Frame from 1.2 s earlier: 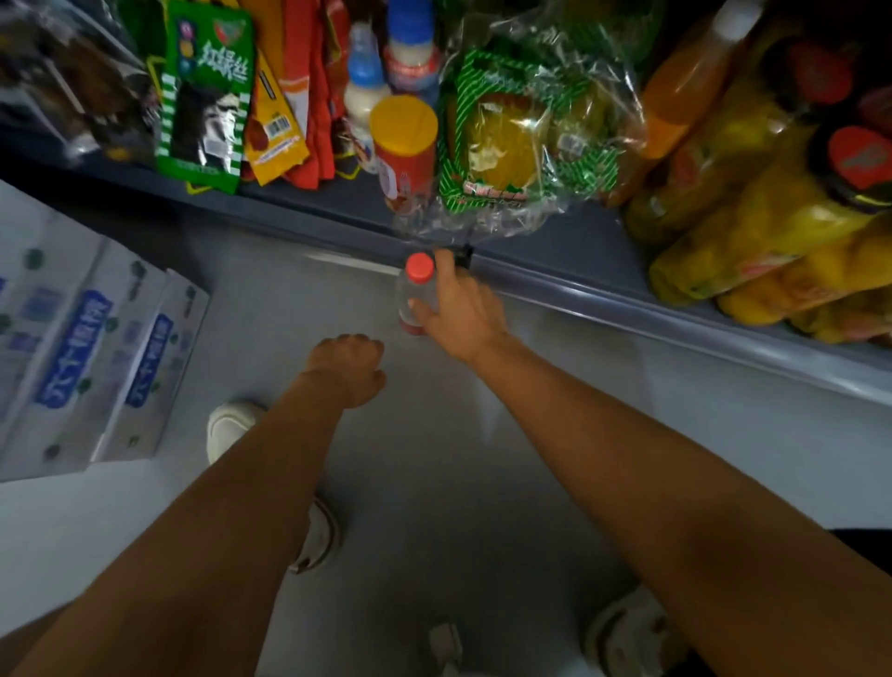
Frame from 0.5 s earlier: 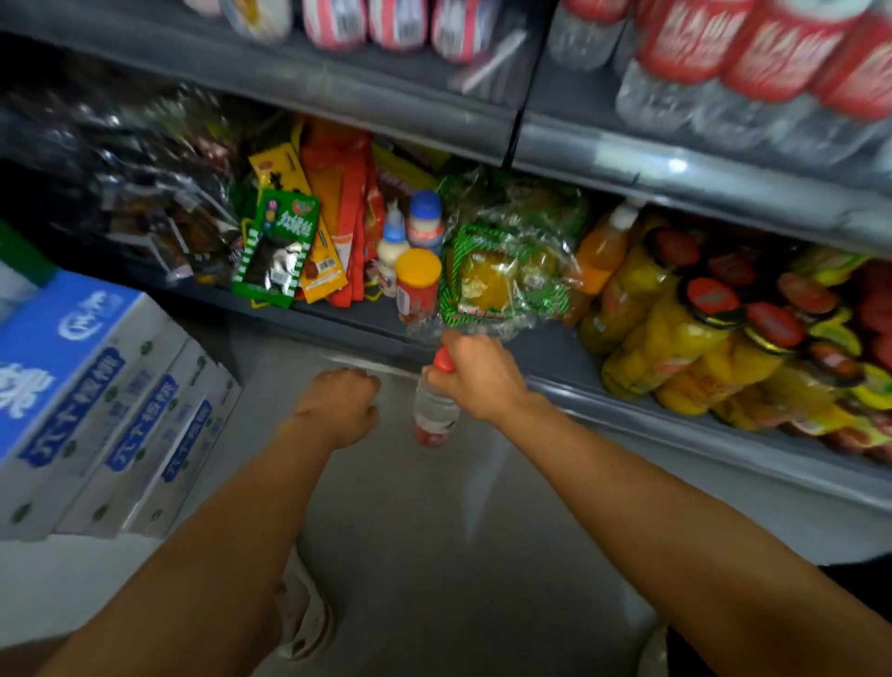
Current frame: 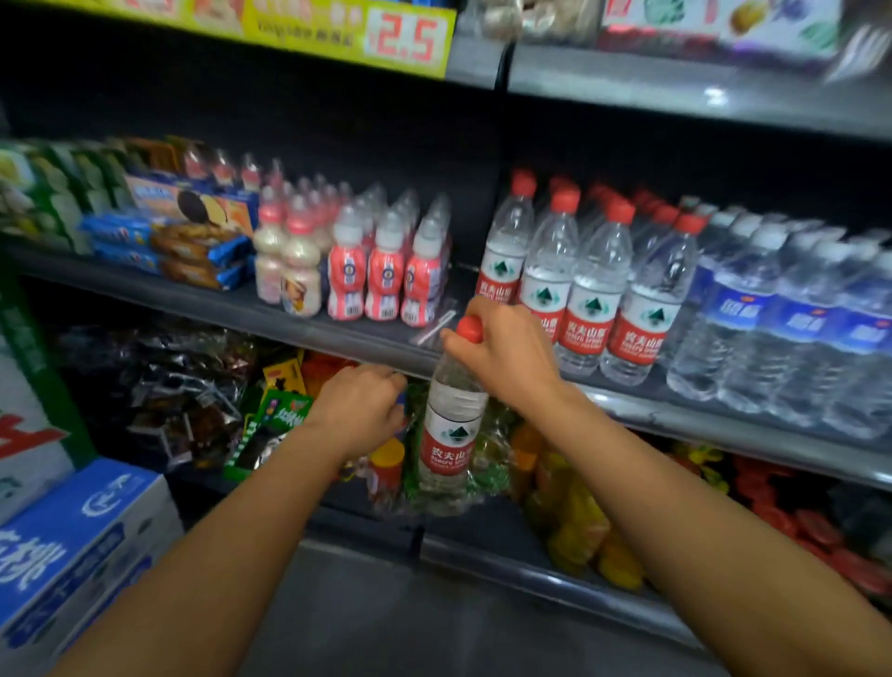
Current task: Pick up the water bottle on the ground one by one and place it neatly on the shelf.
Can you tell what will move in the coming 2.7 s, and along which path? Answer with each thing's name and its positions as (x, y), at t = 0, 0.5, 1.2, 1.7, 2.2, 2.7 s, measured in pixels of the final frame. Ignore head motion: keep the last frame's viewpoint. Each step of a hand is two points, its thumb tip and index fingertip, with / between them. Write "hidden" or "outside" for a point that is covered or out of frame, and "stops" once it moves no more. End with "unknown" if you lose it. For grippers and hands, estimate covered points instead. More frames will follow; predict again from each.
clear water bottle with red cap and red-white label: (453, 415) (503, 265) (499, 279) (500, 276) (507, 266) (507, 266)
left hand: (404, 401)/(398, 389) (464, 280)/(462, 267) (456, 296)/(455, 278) (455, 307)/(456, 291) (487, 306)/(485, 296) (534, 314)/(533, 302)
right hand: (443, 331)/(472, 336) (502, 163)/(529, 175) (490, 197)/(516, 189) (492, 202)/(518, 198) (575, 166)/(602, 172) (611, 216)/(638, 220)

